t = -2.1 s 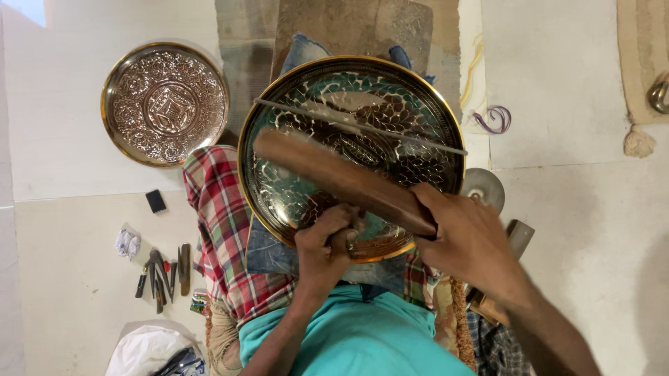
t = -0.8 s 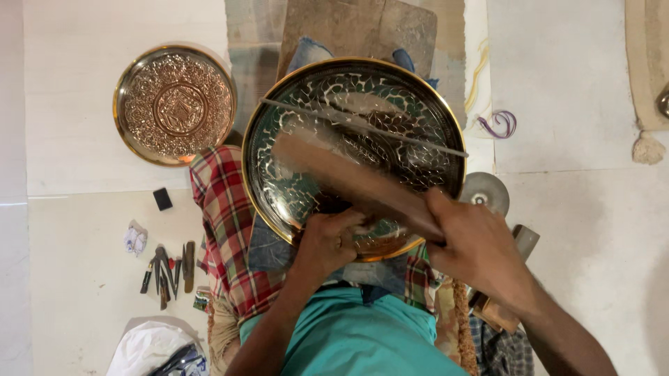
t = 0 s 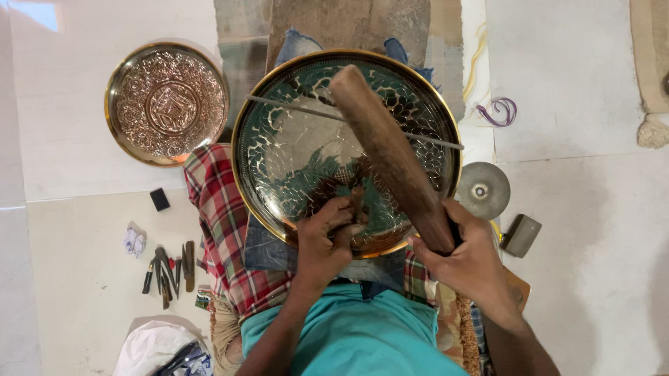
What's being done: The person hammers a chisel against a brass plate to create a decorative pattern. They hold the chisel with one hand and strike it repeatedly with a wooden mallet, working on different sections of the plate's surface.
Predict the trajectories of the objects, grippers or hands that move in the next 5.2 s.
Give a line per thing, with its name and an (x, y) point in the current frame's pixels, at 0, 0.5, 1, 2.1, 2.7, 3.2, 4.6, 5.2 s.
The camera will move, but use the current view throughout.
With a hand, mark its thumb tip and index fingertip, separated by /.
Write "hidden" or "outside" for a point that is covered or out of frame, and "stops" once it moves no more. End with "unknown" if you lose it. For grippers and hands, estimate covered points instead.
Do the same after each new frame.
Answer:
wooden mallet stick: (395, 159) (352, 136) (355, 124) (345, 185) (353, 120) (351, 140) (378, 174) (379, 131)
small metal chisel: (356, 205) (363, 208) (365, 209) (363, 218) (367, 210) (369, 209) (368, 209) (372, 205)
left hand: (353, 230)/(358, 204) (348, 231)/(361, 213) (347, 235)/(361, 214) (347, 228)/(362, 211) (346, 230)/(360, 208) (345, 231)/(360, 205) (344, 219)/(369, 201) (342, 219)/(368, 201)
right hand: (412, 241)/(423, 212) (423, 220)/(432, 198) (426, 215)/(433, 189) (437, 228)/(423, 188) (424, 209)/(432, 182) (418, 219)/(426, 190) (410, 244)/(416, 213) (427, 218)/(436, 190)

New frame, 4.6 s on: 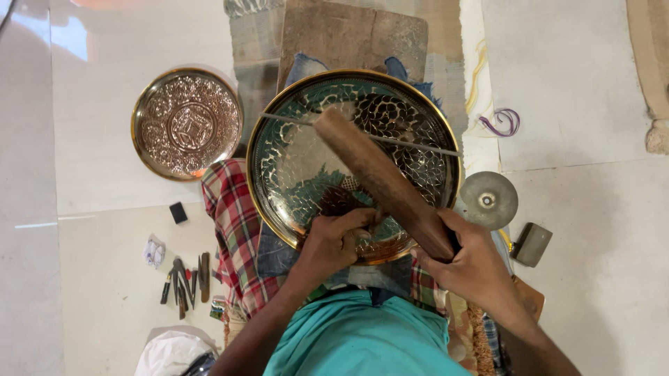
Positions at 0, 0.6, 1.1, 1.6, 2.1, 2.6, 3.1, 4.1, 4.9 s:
wooden mallet stick: (385, 185) (384, 144) (370, 190) (386, 190) (426, 191) (422, 172) (377, 185) (399, 175) (381, 153)
small metal chisel: (376, 219) (380, 215) (378, 221) (380, 218) (361, 199) (378, 210) (373, 212) (371, 194) (374, 199)
left hand: (353, 229)/(376, 211) (352, 230)/(376, 211) (353, 231)/(378, 212) (353, 230)/(378, 213) (355, 222)/(367, 210) (348, 221)/(374, 204) (350, 223)/(371, 204) (347, 210)/(371, 193) (344, 214)/(366, 197)
right hand: (419, 253)/(424, 222) (434, 226)/(442, 199) (443, 248)/(445, 213) (446, 257)/(443, 213) (421, 256)/(439, 245) (426, 246)/(445, 228) (443, 251)/(441, 208) (428, 252)/(433, 231) (438, 230)/(441, 199)

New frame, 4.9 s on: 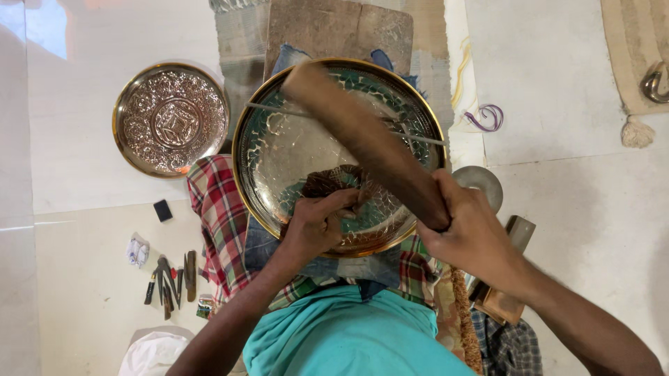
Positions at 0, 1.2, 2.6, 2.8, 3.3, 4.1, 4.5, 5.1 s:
wooden mallet stick: (368, 146) (372, 174) (418, 184) (412, 182) (373, 149) (376, 172) (365, 189) (405, 183)
small metal chisel: (363, 194) (365, 202) (355, 175) (351, 186) (355, 198) (361, 199) (350, 204) (363, 199)
left hand: (333, 210)/(354, 192) (336, 216)/(359, 193) (335, 183)/(353, 173) (330, 199)/(351, 179) (333, 212)/(354, 188) (336, 222)/(358, 189) stops
right hand: (425, 222)/(428, 191) (430, 242)/(432, 215) (407, 256)/(420, 232) (398, 260)/(411, 232) (406, 224)/(418, 198) (425, 243)/(428, 214) (417, 253)/(421, 209) (415, 245)/(427, 218)

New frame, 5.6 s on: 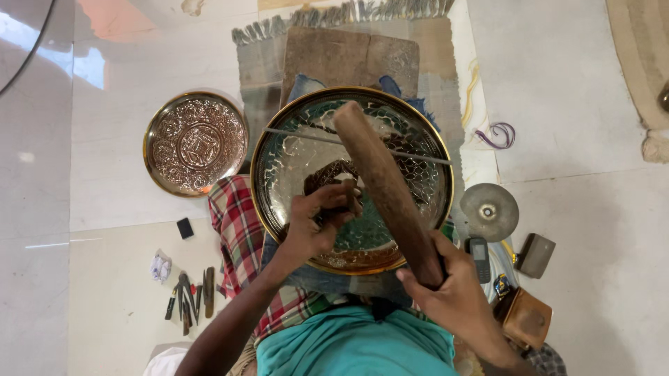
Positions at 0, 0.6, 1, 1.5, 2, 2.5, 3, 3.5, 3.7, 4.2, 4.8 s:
wooden mallet stick: (388, 194) (368, 174) (340, 144) (331, 170) (349, 179) (383, 162) (375, 195) (397, 190) (410, 198) (406, 213) (431, 217)
small metal chisel: (352, 197) (354, 203) (354, 203) (353, 214) (357, 212) (367, 205) (363, 216) (376, 213) (378, 213) (378, 216) (384, 219)
left hand: (343, 213)/(357, 191) (335, 217)/(357, 196) (334, 219)/(355, 200) (336, 218)/(358, 199) (339, 220)/(362, 197) (340, 223)/(362, 201) (346, 233)/(366, 200) (348, 232)/(370, 203) (350, 235)/(373, 206) (352, 242)/(376, 209) (356, 240)/(378, 210)
right hand: (401, 277)/(409, 245) (402, 246)/(414, 204) (402, 217)/(415, 188) (408, 235)/(411, 199) (425, 237)/(421, 201) (420, 237)/(431, 211) (430, 267)/(434, 219) (428, 263)/(441, 237) (433, 268)/(446, 241) (427, 282)/(437, 256) (426, 282)/(445, 260)

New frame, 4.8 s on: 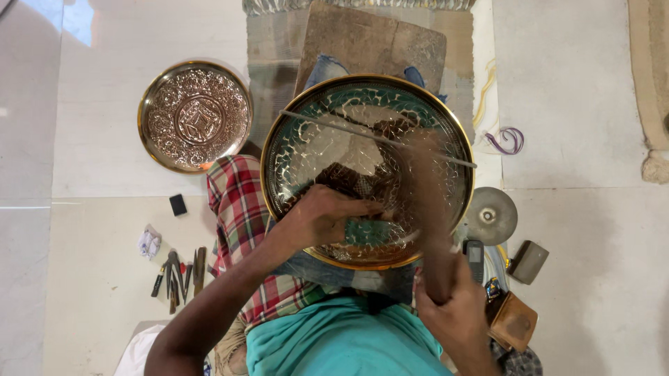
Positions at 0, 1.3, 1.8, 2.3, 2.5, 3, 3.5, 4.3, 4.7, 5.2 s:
wooden mallet stick: (431, 216) (473, 238) (423, 225) (415, 226) (504, 245) (461, 243) (565, 210) (573, 171) (510, 150) (486, 180)
small metal chisel: (386, 214) (387, 219) (390, 222) (391, 223) (387, 221) (390, 224) (367, 204) (361, 203) (311, 195) (308, 179)
left hand: (355, 233)/(382, 205) (338, 228)/(385, 213) (340, 226)/(386, 216) (340, 224)/(385, 213) (339, 227)/(384, 214) (345, 226)/(385, 215) (368, 230)/(370, 200) (359, 225)/(367, 199) (312, 203)/(311, 187) (322, 193)/(317, 176)
right hand: (420, 279)/(440, 260) (417, 272)/(446, 254) (408, 281)/(430, 266) (414, 285)/(437, 258) (424, 274)/(446, 263) (417, 277)/(450, 252) (460, 255)/(482, 242) (460, 224)/(481, 218) (456, 222)/(479, 203) (446, 236)/(465, 226)

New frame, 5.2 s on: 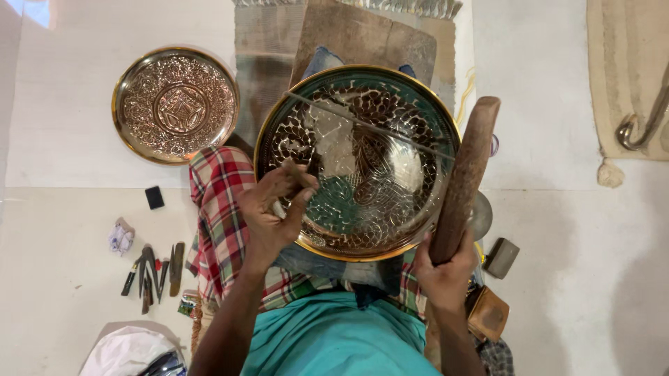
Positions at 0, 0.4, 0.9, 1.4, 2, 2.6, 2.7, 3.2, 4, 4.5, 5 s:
wooden mallet stick: (465, 180) (471, 185) (393, 228) (432, 192) (379, 229) (423, 216) (425, 218) (397, 233) (376, 219) (379, 214) (381, 213)
small metal chisel: (297, 173) (364, 220) (369, 236) (363, 237) (360, 240) (371, 242) (371, 242) (355, 227) (359, 240) (362, 236) (366, 235)
left hand: (310, 188)/(306, 170) (353, 241)/(367, 221) (336, 249)/(367, 232) (334, 247)/(365, 230) (331, 250)/(366, 232) (331, 251)/(364, 233) (332, 253)/(366, 235) (352, 253)/(361, 228) (341, 245)/(364, 228) stops
right hand: (428, 232)/(446, 223) (425, 265)/(442, 240) (408, 293)/(425, 258) (429, 260)/(440, 245) (420, 298)/(426, 260) (422, 277)/(436, 255) (418, 280)/(431, 261) (405, 293)/(418, 263) (428, 280)/(428, 253) (427, 278)/(428, 247) (426, 276)/(426, 244)

